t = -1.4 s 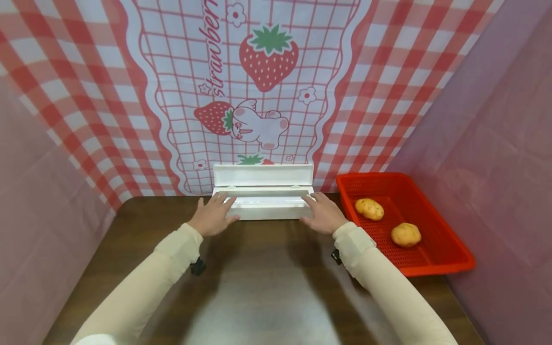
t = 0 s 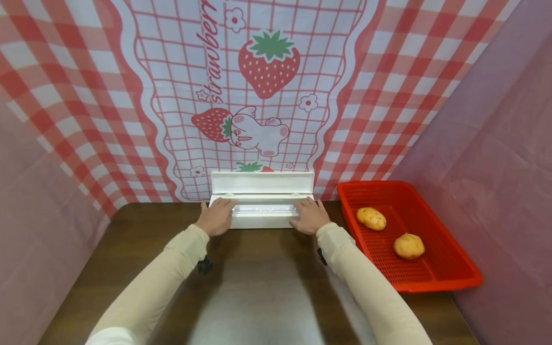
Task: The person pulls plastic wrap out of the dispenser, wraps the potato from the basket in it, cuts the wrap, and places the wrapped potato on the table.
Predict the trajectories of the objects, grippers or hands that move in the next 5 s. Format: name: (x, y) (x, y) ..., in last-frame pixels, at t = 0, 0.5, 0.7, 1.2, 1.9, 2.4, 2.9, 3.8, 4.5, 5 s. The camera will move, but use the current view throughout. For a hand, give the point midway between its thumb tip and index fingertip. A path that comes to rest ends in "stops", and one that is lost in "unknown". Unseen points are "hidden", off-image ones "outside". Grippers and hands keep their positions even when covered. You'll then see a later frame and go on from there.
left hand: (241, 206) (242, 205) (247, 207) (262, 207) (268, 211) (266, 209) (265, 209) (241, 206) (233, 207) (228, 209)
right hand: (297, 211) (297, 205) (298, 207) (289, 209) (287, 210) (287, 209) (273, 209) (289, 210) (298, 209) (305, 206)

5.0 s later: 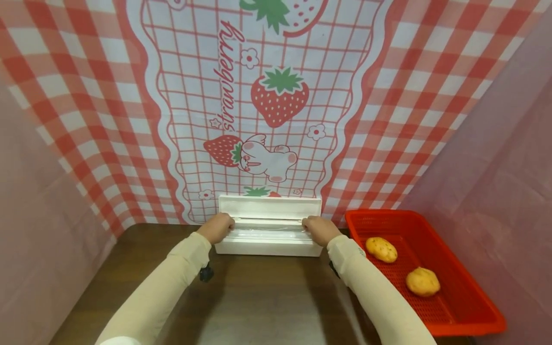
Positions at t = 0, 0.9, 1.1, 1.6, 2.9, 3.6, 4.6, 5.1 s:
left hand: (234, 230) (233, 220) (232, 219) (230, 215) (226, 208) (222, 209) (217, 213) (215, 214)
right hand: (312, 230) (317, 224) (316, 222) (319, 221) (324, 219) (324, 222) (326, 230) (329, 232)

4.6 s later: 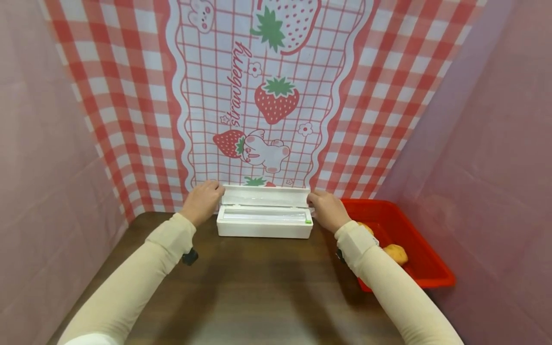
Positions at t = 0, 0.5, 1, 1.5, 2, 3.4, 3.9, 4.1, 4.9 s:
clear plastic wrap sheet: (266, 205) (267, 206) (266, 207) (264, 228) (264, 243) (267, 216) (267, 223) (266, 237) (263, 276)
left hand: (225, 193) (224, 193) (222, 194) (216, 227) (216, 251) (214, 207) (210, 218) (207, 240) (217, 319)
right hand: (313, 207) (315, 207) (319, 210) (317, 245) (319, 260) (327, 215) (329, 228) (333, 254) (317, 322)

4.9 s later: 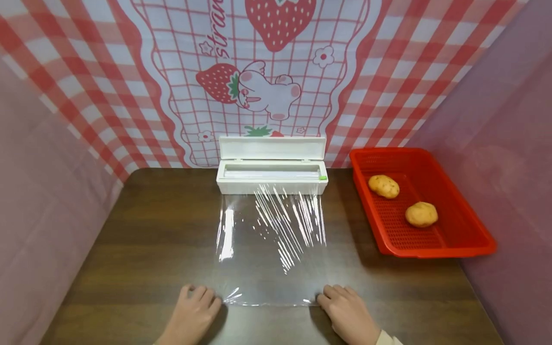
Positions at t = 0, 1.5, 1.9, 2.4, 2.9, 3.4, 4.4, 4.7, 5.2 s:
round yellow potato: (422, 215) (422, 215) (421, 214) (419, 215) (417, 218) (422, 211) (407, 200) (401, 200) (385, 203)
left hand: (220, 300) (221, 274) (228, 266) stops
right hand: (332, 302) (426, 216) (432, 214) (426, 216) (426, 219) (432, 214) (418, 201) (412, 201) (397, 203)

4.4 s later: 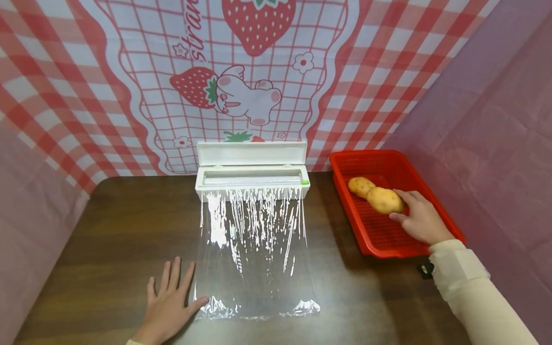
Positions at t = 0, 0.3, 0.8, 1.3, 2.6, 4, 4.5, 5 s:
round yellow potato: (385, 200) (379, 201) (365, 204) (353, 207) (317, 225) (273, 248) (258, 262) (258, 266)
right hand: (395, 202) (390, 202) (377, 205) (365, 208) (328, 225) (285, 247) (269, 260) (269, 264)

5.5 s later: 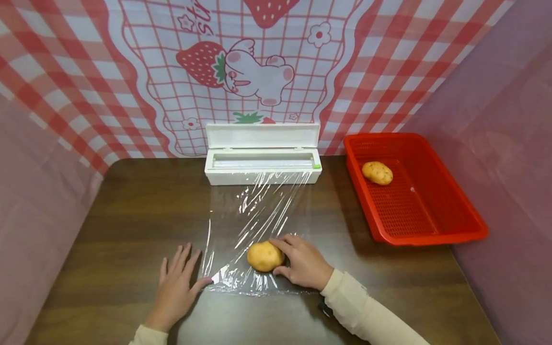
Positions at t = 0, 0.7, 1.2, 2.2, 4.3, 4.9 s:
clear plastic wrap sheet: (260, 233) (260, 230) (262, 231) (263, 224) (260, 215) (261, 211)
round yellow potato: (266, 256) (268, 258) (268, 258) (272, 258) (267, 241) (266, 234)
left hand: (212, 262) (221, 286) (223, 285) (282, 260) unknown
right hand: (276, 255) (303, 285) (305, 285) (308, 251) (274, 234) (272, 226)

